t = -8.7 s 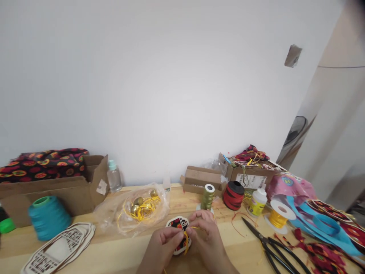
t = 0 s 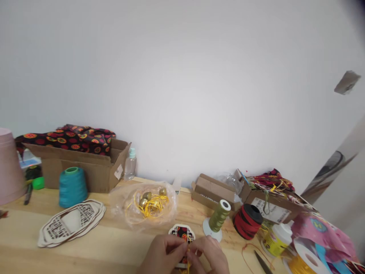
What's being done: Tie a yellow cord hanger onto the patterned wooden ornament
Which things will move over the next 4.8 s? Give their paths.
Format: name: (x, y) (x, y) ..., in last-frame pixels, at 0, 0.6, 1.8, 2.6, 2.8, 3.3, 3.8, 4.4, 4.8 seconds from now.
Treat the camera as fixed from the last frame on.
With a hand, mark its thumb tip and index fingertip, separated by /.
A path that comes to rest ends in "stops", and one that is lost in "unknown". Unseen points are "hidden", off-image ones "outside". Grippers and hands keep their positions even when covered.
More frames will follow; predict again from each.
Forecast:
yellow cord hanger: (188, 255) (189, 256) (188, 257) (192, 256) (193, 252) (196, 249) (191, 256) (191, 254) (191, 252)
left hand: (191, 244)/(196, 251) (188, 241)/(186, 223) (189, 246)/(187, 220) (194, 248)/(189, 244) (194, 248)/(192, 253) (195, 249)/(195, 255) (191, 247)/(190, 253) (193, 247)/(193, 254) (192, 246)/(193, 252)

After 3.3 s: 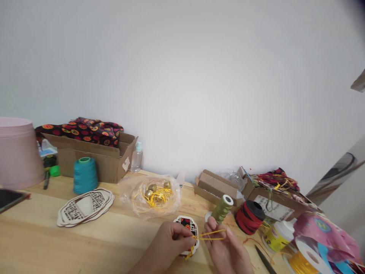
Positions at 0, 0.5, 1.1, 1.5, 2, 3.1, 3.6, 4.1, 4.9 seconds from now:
yellow cord hanger: (198, 238) (193, 244) (194, 242) (193, 241) (196, 241) (197, 245) (197, 242) stops
left hand: (197, 238)/(196, 244) (193, 236)/(192, 242) (195, 236)/(195, 243) (194, 235)/(195, 241) (196, 236)/(199, 243) (200, 247)/(197, 253) (197, 239)/(199, 249) (199, 237)/(201, 243) (196, 237)/(198, 240)
right hand: (227, 229)/(224, 241) (232, 249)/(218, 264) (194, 240)/(189, 252) (197, 237)/(189, 246) (200, 236)/(192, 236) (202, 241)/(197, 252) (207, 235)/(203, 250) (208, 230)/(205, 244) unknown

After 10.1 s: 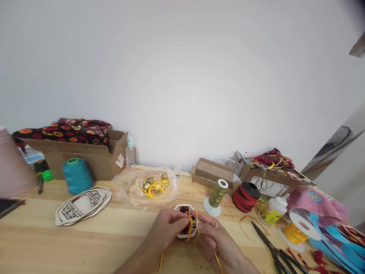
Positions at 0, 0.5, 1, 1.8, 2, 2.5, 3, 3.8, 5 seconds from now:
left hand: (192, 219)/(193, 222) (193, 220)/(195, 222) (192, 218)/(192, 228) (194, 218)/(193, 231) (195, 220)/(196, 228) (192, 221)/(195, 231) (191, 222)/(194, 220) (189, 219)/(191, 205) unknown
right hand: (197, 224)/(189, 213) (200, 218)/(193, 210) (191, 227)/(185, 223) (194, 224)/(190, 224) (195, 224)/(191, 224) (194, 224)/(191, 226) (194, 225)/(191, 226) (194, 220)/(190, 221) unknown

